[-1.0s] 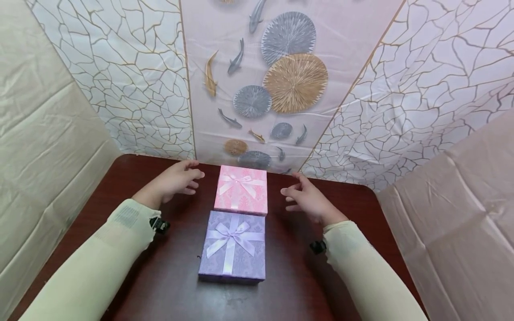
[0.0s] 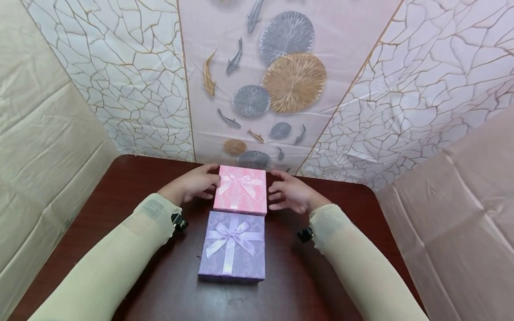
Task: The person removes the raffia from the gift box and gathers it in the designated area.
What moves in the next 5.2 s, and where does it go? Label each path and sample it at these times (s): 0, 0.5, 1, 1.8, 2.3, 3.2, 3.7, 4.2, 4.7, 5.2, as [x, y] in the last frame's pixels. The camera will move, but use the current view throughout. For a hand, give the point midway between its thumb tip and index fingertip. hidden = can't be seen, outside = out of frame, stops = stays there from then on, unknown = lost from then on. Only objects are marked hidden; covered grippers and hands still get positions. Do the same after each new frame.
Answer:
right hand: [276, 179] [272, 182] stops

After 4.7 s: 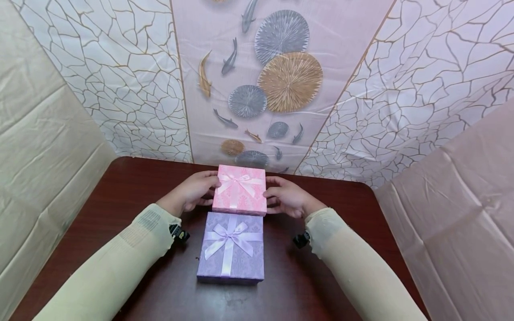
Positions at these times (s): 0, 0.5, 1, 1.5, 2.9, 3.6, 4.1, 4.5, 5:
pink gift box lid: [240, 189] [240, 188] [240, 187] [240, 183] [245, 174] [249, 170] stops
left hand: [227, 178] [227, 177] [226, 175] [226, 170] [228, 164] [230, 163] [225, 161] stops
right hand: [267, 186] [267, 185] [268, 183] [270, 178] [274, 178] [280, 170] stops

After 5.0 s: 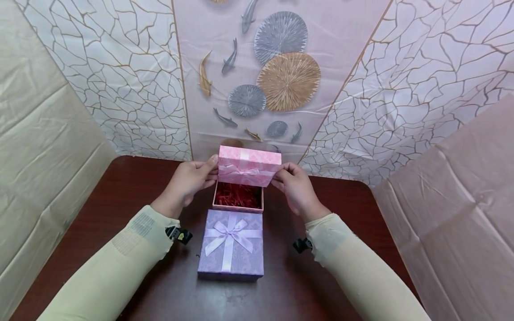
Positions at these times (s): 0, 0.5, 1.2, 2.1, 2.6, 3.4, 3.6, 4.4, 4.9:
pink gift box lid: [248, 166] [249, 168] [242, 178] [237, 181] [227, 176] [198, 168] [191, 170] [164, 170] [157, 177]
left hand: [225, 161] [223, 164] [224, 168] [221, 166] [211, 161] [184, 152] [177, 152] [150, 154] [146, 161]
right hand: [280, 170] [279, 169] [274, 174] [270, 175] [262, 169] [234, 164] [227, 164] [201, 163] [193, 172]

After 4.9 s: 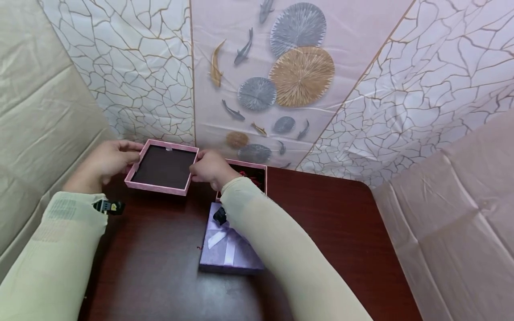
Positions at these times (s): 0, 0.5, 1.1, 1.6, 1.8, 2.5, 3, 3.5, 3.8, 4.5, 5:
pink gift box lid: [163, 168] [162, 173] [163, 176] stops
left hand: [150, 151] [149, 158] [148, 161] [150, 165] [150, 167] [150, 170] [151, 168] [156, 156] [167, 147] [212, 163] [227, 170]
right hand: [198, 165] [196, 174] [192, 176] [190, 176] [189, 178] [186, 181] [180, 178] [175, 163] [181, 159] [219, 162] [231, 166]

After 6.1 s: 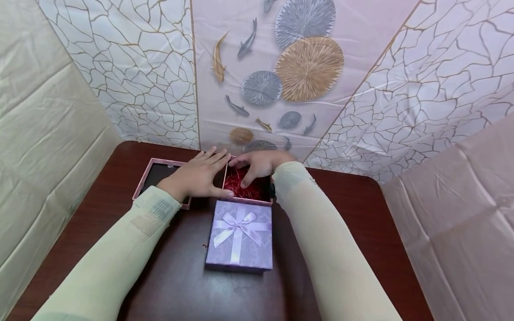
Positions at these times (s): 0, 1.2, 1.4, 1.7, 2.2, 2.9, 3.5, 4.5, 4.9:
red raffia bunch: [243, 185] [235, 187] [236, 187] [236, 188] [239, 187] [245, 180] [250, 169] [289, 173] [304, 179]
right hand: [241, 175] [239, 190] [239, 193] [239, 197] [242, 196] [246, 179] [252, 167] [293, 167] [308, 174]

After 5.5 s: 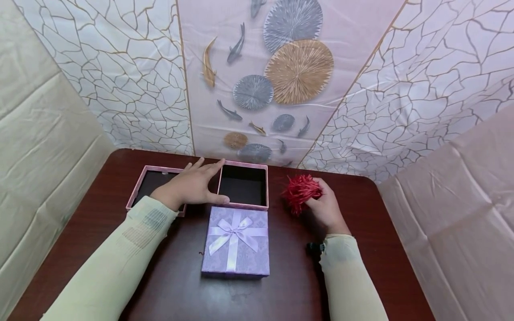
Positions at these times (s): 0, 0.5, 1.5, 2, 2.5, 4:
red raffia bunch: [300, 193] [300, 196] [295, 196] [289, 193] stops
right hand: [307, 186] [306, 192] [304, 195] [309, 190] [310, 189] [294, 203]

